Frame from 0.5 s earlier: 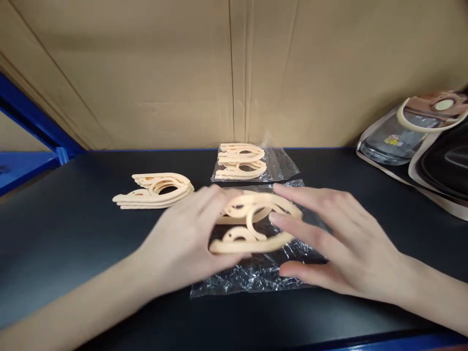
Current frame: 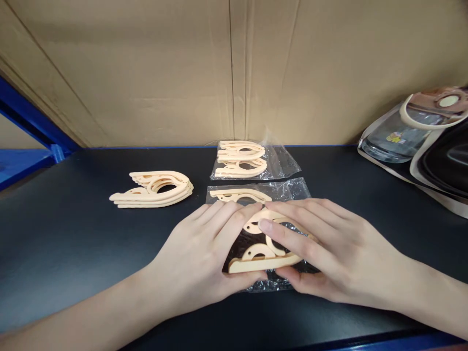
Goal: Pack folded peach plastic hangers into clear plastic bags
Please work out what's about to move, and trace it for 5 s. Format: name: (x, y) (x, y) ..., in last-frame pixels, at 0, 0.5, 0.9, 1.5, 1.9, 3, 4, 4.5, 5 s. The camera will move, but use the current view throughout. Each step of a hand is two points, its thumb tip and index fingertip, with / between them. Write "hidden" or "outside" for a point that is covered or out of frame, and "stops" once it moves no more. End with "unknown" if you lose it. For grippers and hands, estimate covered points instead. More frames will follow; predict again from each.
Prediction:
folded peach plastic hanger: (269, 242) (335, 191) (332, 231) (300, 243) (281, 249) (246, 256) (241, 254) stops
folded peach plastic hanger: (153, 184) (153, 184) (153, 184) (153, 184) (153, 184) (153, 184) (153, 184) (153, 184) (181, 185)
left hand: (265, 261)/(264, 212) (223, 216)/(239, 199) (225, 223)/(239, 200) (227, 231)/(239, 198) (228, 230)/(239, 198) (229, 235)/(239, 199) (231, 236)/(240, 200) (198, 202)/(199, 164) unknown
right hand: (286, 253)/(259, 226) (330, 200)/(315, 152) (339, 239)/(303, 193) (326, 257)/(292, 213) (307, 265)/(278, 216) (288, 262)/(262, 217) (285, 250)/(266, 214) (294, 220)/(279, 193) (306, 202)/(288, 186)

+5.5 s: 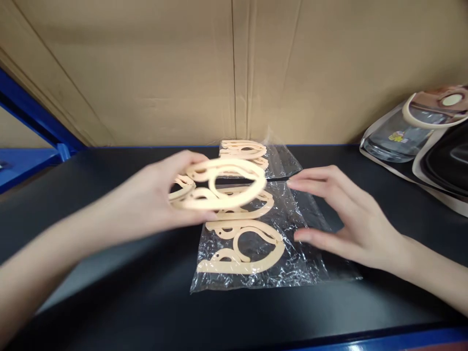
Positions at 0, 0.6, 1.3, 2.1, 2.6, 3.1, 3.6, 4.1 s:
folded peach plastic hanger: (221, 184) (273, 246) (343, 203) (328, 233) (301, 221) (283, 208) (261, 206) (250, 205)
left hand: (219, 215)/(211, 172) (259, 264)/(264, 219) (226, 232)/(231, 195) (229, 235)/(238, 194) unknown
right hand: (295, 233)/(286, 190) (275, 288)/(262, 220) (337, 212)/(322, 168) (330, 256)/(304, 199) (308, 238)/(283, 192) (295, 230)/(281, 182) (283, 223)/(273, 180) (286, 219)/(268, 188)

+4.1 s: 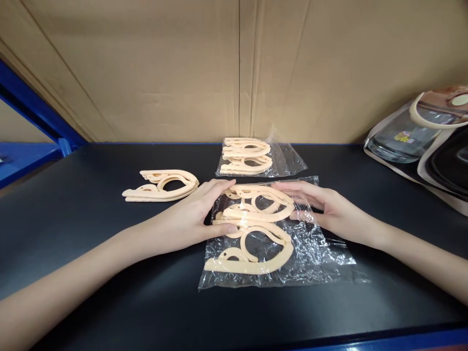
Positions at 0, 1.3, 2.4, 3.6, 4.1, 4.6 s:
folded peach plastic hanger: (162, 184) (162, 184) (169, 175) (352, 172) (347, 233) (306, 247)
left hand: (240, 227)/(235, 182) (243, 236)/(240, 183) (171, 181)/(167, 163) (236, 235)/(249, 183) (214, 288)/(243, 199) unknown
right hand: (291, 217)/(273, 186) (287, 214)/(277, 190) (298, 203)/(280, 179) (347, 199)/(336, 142) (344, 221)/(326, 179) (328, 270)/(286, 207)

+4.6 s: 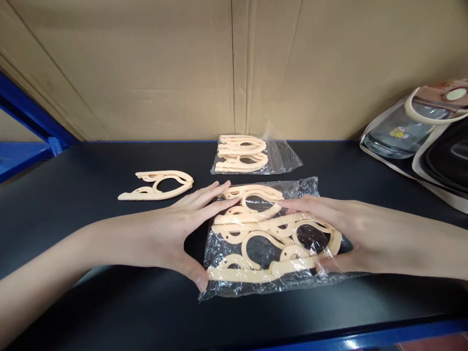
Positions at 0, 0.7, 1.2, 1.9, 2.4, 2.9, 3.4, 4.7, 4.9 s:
folded peach plastic hanger: (300, 244) (275, 252) (259, 252) (253, 254) stops
folded peach plastic hanger: (157, 186) (157, 186) (157, 186) (157, 186) (157, 186) (157, 186) (157, 186) (260, 209) (272, 229)
right hand: (322, 267)/(281, 204) (315, 274)/(274, 195) (309, 252)/(272, 192) (300, 248)/(268, 194) (303, 251)/(269, 194) (305, 197)/(291, 166) (304, 200)/(290, 169) (284, 246)/(275, 203) (284, 261)/(273, 215)

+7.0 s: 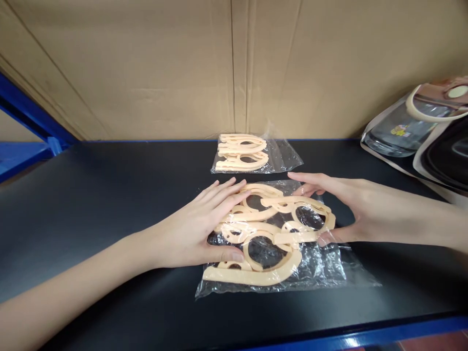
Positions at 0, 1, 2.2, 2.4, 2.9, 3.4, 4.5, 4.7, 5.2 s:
clear plastic bag: (274, 240) (273, 239) (279, 241) (285, 245) (286, 244) (275, 246) (255, 242) (250, 248) (279, 275)
folded peach plastic hanger: (254, 256) (254, 256) (258, 259) (267, 262) (272, 263) (270, 262) (258, 265) (252, 271) hidden
folded peach plastic hanger: (298, 220) (269, 222) (254, 217) (261, 221) (264, 223) (266, 225) (255, 224) (249, 229) (277, 269)
left hand: (241, 259)/(253, 191) (250, 250)/(254, 198) (280, 296)/(280, 213) (296, 316)/(291, 220) (288, 309)/(298, 229) (306, 300)/(295, 221) (274, 170)/(281, 166) (280, 155)/(308, 145) (264, 155)/(262, 160)
right hand: (315, 238)/(289, 174) (311, 232)/(284, 181) (304, 190)/(301, 176) (308, 191)/(308, 179) (312, 185)/(321, 207) (292, 241)/(267, 194) (274, 347)/(255, 222) outside/(248, 229) (321, 309)/(281, 292)

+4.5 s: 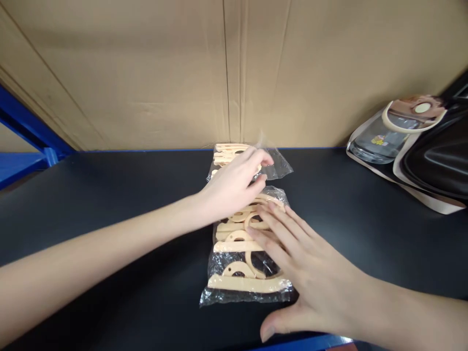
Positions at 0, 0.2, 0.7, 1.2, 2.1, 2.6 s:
clear plastic bag: (249, 248) (244, 253) (272, 277) (253, 218) (234, 157) (235, 158)
folded peach plastic hanger: (249, 230) (244, 234) (270, 271) hidden hidden hidden
left hand: (264, 179)/(271, 174) (271, 165)/(296, 155) (257, 164)/(255, 168) (238, 174)/(250, 169) (253, 217)/(250, 206) (230, 212)/(235, 196)
right hand: (265, 347)/(248, 228) outside/(242, 234) (308, 308)/(272, 293) unknown

